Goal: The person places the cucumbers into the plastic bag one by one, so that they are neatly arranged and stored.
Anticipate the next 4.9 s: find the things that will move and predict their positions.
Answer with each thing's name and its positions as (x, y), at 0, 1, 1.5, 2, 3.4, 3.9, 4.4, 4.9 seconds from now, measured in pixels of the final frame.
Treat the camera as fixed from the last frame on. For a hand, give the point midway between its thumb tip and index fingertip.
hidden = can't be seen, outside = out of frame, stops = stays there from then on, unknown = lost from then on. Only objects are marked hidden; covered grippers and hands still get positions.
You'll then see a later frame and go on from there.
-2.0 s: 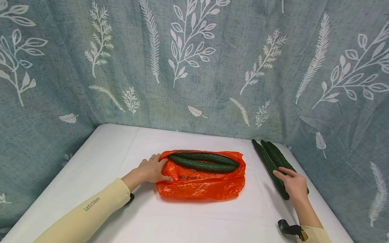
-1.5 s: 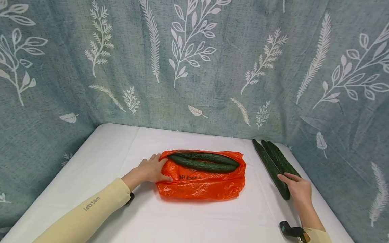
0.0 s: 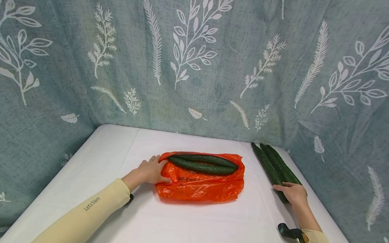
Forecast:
long green cucumber: (269, 171) (269, 170) (268, 168) (265, 162) (236, 156) (225, 158) (212, 162) (205, 165)
right hand: (280, 182) (280, 180) (279, 177) (277, 171) (258, 164) (249, 163) (238, 165) (230, 165)

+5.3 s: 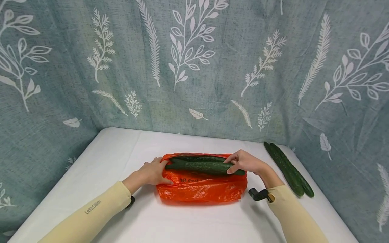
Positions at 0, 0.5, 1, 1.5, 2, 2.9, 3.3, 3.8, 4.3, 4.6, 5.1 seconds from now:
long green cucumber: (205, 167) (204, 172) (203, 175) stops
right hand: (228, 166) (227, 173) (227, 177) (232, 180) (235, 181) (239, 183) (243, 182) (244, 182) (241, 183) (239, 180) (243, 175)

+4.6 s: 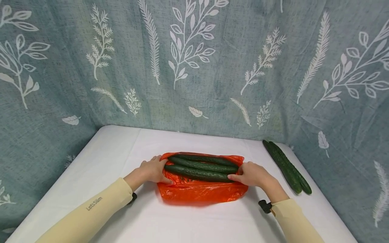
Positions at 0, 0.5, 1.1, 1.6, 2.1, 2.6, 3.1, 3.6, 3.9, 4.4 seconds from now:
right hand: (238, 178) (243, 173) (244, 168) (265, 161) (282, 160) (291, 164) (294, 168) (294, 170) (295, 173) (294, 174)

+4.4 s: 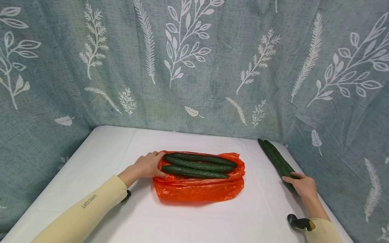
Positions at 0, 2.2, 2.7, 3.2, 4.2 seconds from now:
thick green cucumber: (277, 165) hidden (273, 164) (271, 162) (260, 155)

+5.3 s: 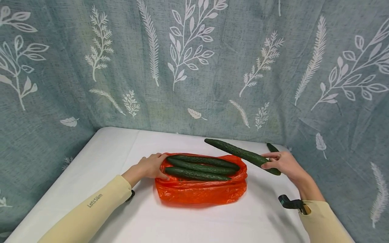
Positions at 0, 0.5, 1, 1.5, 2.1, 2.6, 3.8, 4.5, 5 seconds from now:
thick green cucumber: (243, 155) (231, 156) (219, 158) (209, 160) (205, 161) stops
right hand: (262, 159) (253, 159) (241, 159) (231, 159) (227, 161) (226, 161) (226, 160) (234, 155) (246, 153)

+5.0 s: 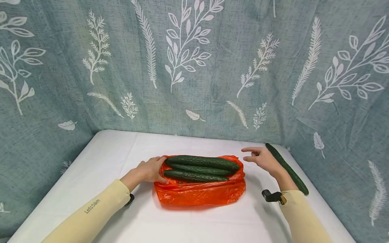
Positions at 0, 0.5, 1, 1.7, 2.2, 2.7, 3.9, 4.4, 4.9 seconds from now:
right hand: (245, 154) (262, 154) (274, 154) (289, 159) (296, 164) unknown

